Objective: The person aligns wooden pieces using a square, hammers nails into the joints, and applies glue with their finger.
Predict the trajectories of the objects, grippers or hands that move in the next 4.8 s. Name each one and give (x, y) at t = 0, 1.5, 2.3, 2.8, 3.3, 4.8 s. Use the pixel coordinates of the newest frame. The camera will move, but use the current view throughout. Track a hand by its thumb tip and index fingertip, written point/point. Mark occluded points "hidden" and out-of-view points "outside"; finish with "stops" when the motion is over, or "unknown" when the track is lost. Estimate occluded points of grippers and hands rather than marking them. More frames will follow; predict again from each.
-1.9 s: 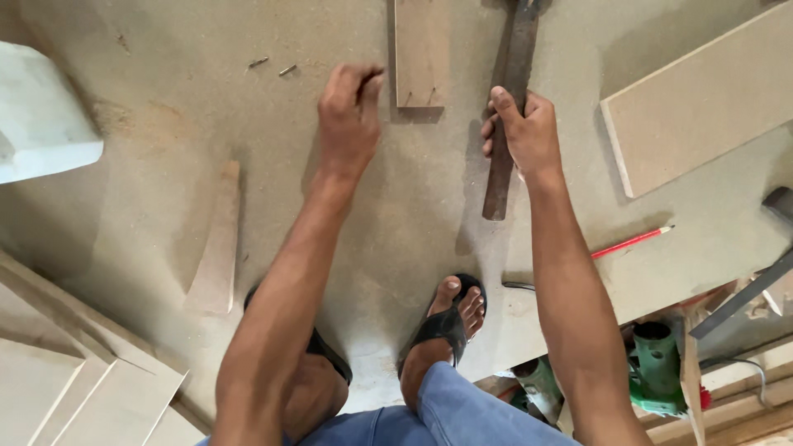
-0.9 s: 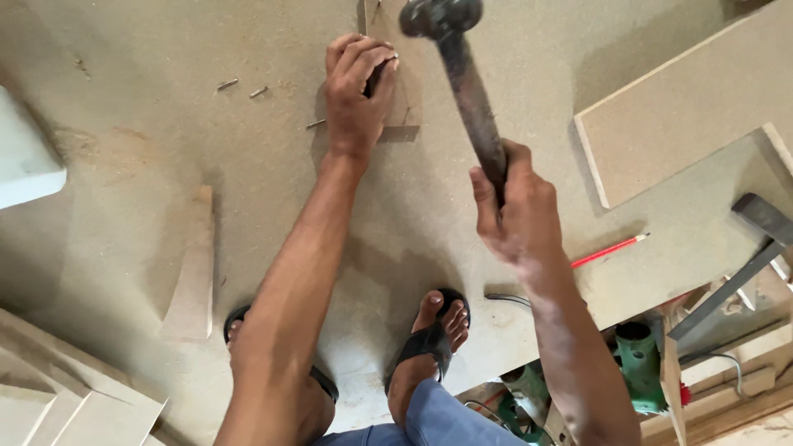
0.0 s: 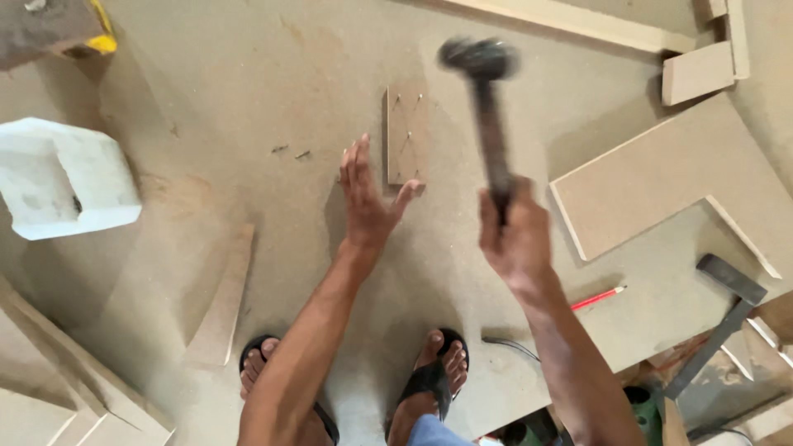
ball-peen hammer: (492, 136) (504, 154) (505, 156) (490, 158) stops
yellow glue tub: (99, 35) hidden hidden (87, 76) (187, 95) (214, 111)
dark brown wooden slab: (43, 27) hidden hidden (7, 71) hidden (282, 45)
few loose steel nails: (291, 151) (290, 140) (78, 104) hidden hidden hidden
left hand: (418, 182)/(364, 140) (291, 142)/(281, 132) (95, 115)/(86, 105) (11, 46)/(59, 49) (118, 63)/(153, 75) (254, 132)/(201, 105)
right hand: (489, 197)/(502, 198) (493, 161)/(491, 173) (495, 156)/(493, 169) (505, 159)/(523, 148) (246, 220)/(237, 199) (267, 67)/outside

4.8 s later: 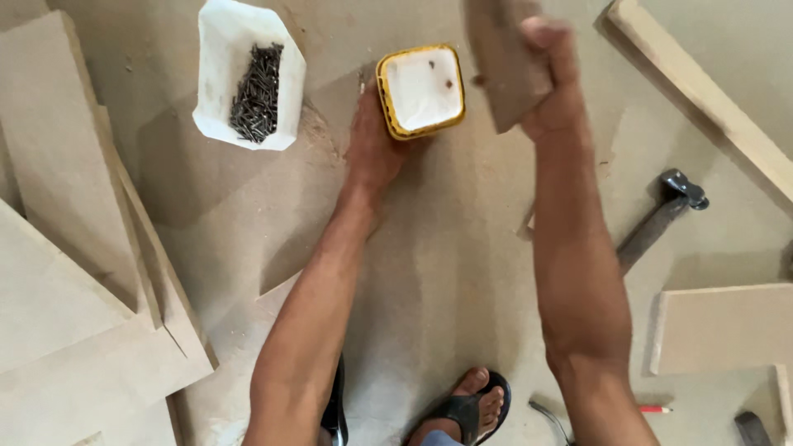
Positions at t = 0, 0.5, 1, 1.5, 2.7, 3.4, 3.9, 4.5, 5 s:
small rectangular MDF piece: (529, 223) (529, 223) (529, 223) (583, 167) (580, 216) (576, 218) (558, 224) (506, 195) (392, 238)
dark brown wooden slab: (506, 59) (515, 91) stops
left hand: (424, 121)/(396, 75) (422, 121)/(390, 73) (458, 230)/(441, 193) (559, 208)/(551, 168) (544, 207)/(567, 190) (531, 201)/(562, 187) (516, 208)/(539, 194) (471, 182)/(489, 169) (364, 238)/(382, 215)
right hand: (483, 73)/(513, 12) (405, 167)/(413, 82) (448, 143)/(458, 91) (534, 195)/(559, 147) (565, 244)/(590, 193) (603, 256)/(627, 197) (559, 244)/(590, 183) (529, 304)/(534, 265) (402, 152)/(417, 76)

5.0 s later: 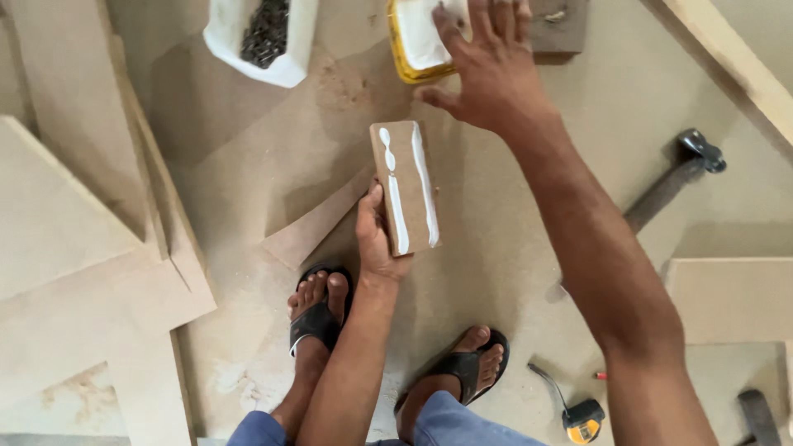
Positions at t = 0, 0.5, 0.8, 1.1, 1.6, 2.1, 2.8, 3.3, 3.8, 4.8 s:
small rectangular MDF piece: (405, 187) (409, 174) (420, 172) (396, 153) (433, 178) (577, 241) (607, 256) (621, 281) (690, 305) (632, 307)
left hand: (375, 188)/(396, 166) (378, 176)/(405, 157) (387, 170)/(413, 153) (365, 153)/(394, 135) (389, 170)/(418, 160) (546, 222)/(573, 215) (584, 240)/(600, 233) (627, 283)/(601, 255) (669, 314)/(640, 279) (593, 288)/(630, 276)
right hand: (420, 97)/(441, 9) (467, 136)/(448, 85) (430, 176)/(419, 122) (413, 237)/(414, 172) (518, 234)/(533, 185) (649, 317)/(663, 277) (611, 337)/(620, 316) (626, 345)/(667, 337) (644, 337)/(714, 332) (607, 332)/(668, 328)

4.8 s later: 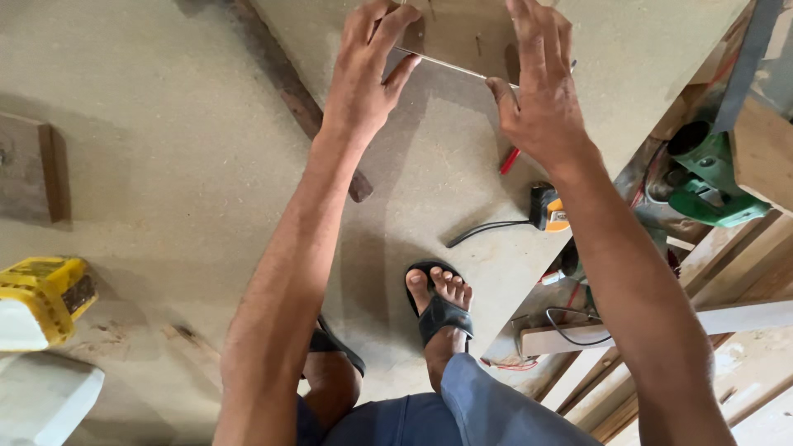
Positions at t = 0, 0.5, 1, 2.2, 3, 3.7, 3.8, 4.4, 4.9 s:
ball-peen hammer: (287, 84) (287, 84) (287, 84) (306, 74) (336, 117) (579, 171) (582, 174) (553, 122) (530, 101)
small rectangular MDF piece: (461, 35) (474, 40) (476, 38) (503, 78) (503, 78) (515, 53) (513, 54) (504, 54) (499, 48)
dark brown wooden slab: (25, 168) (25, 168) (25, 168) outside (40, 298) stops
left hand: (423, 59)/(414, 7) (421, 55)/outside (421, 55)/(414, 7) (33, 108)/outside (78, 203)/(23, 202) (464, 90)/(465, 30) (468, 81)/(467, 27) (461, 77)/(459, 27) (460, 77)/(459, 28)
right hand: (489, 81)/(514, 2) (494, 95)/(558, 25) (500, 87)/(552, 27) (303, 74)/outside (338, 121)/(348, 59) (555, 204)/(571, 206) (550, 202)/(569, 208) (535, 161)/(562, 145) (522, 144)/(546, 135)

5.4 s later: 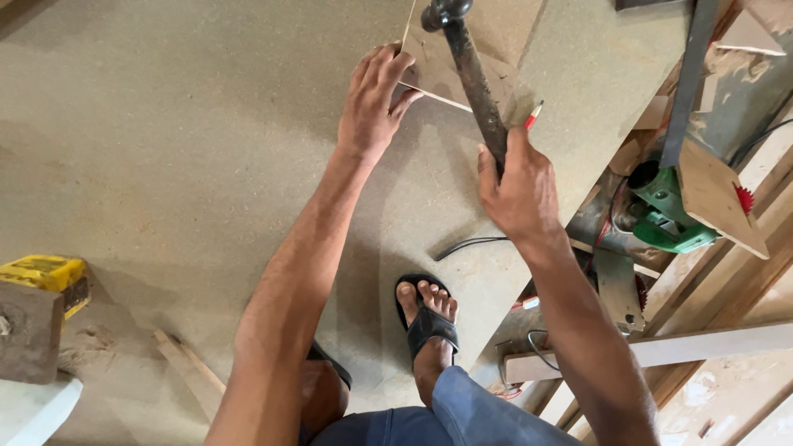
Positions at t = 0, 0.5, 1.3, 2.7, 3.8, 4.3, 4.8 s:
ball-peen hammer: (483, 109) (491, 109) (493, 110) (511, 114) (505, 180) (498, 163) (498, 167)
left hand: (422, 96)/(408, 53) (421, 91)/(411, 57) (415, 88)/(410, 61) (409, 91)/(408, 68) (405, 75)/(412, 57) (402, 67)/(404, 65) (401, 60)/(401, 58)
right hand: (482, 148)/(503, 145) (489, 149)/(510, 151) (489, 149)/(511, 151) (498, 162)/(521, 150) (512, 195)/(523, 169) (492, 178)/(508, 147) (490, 185)/(503, 151)

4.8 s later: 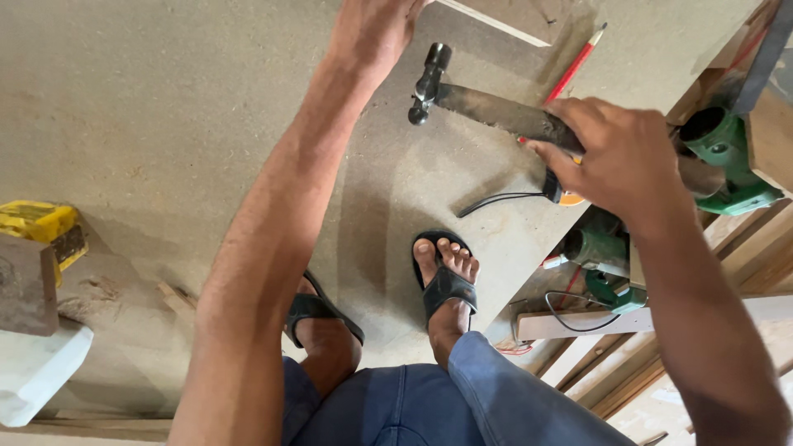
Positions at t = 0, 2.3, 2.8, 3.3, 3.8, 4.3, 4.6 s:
ball-peen hammer: (545, 126) (576, 79) (548, 54) (529, 59) (528, 67) (542, 130) (542, 130)
small rectangular MDF piece: (502, 11) hidden (479, 3) (476, 0) (479, 1) (484, 3) (488, 3)
right hand: (533, 148)/(553, 106) (553, 75)/(556, 82) (516, 43)/(536, 48) (509, 73)/(525, 63) (510, 95)/(526, 81) (535, 140)/(521, 138) (535, 137)/(521, 137)

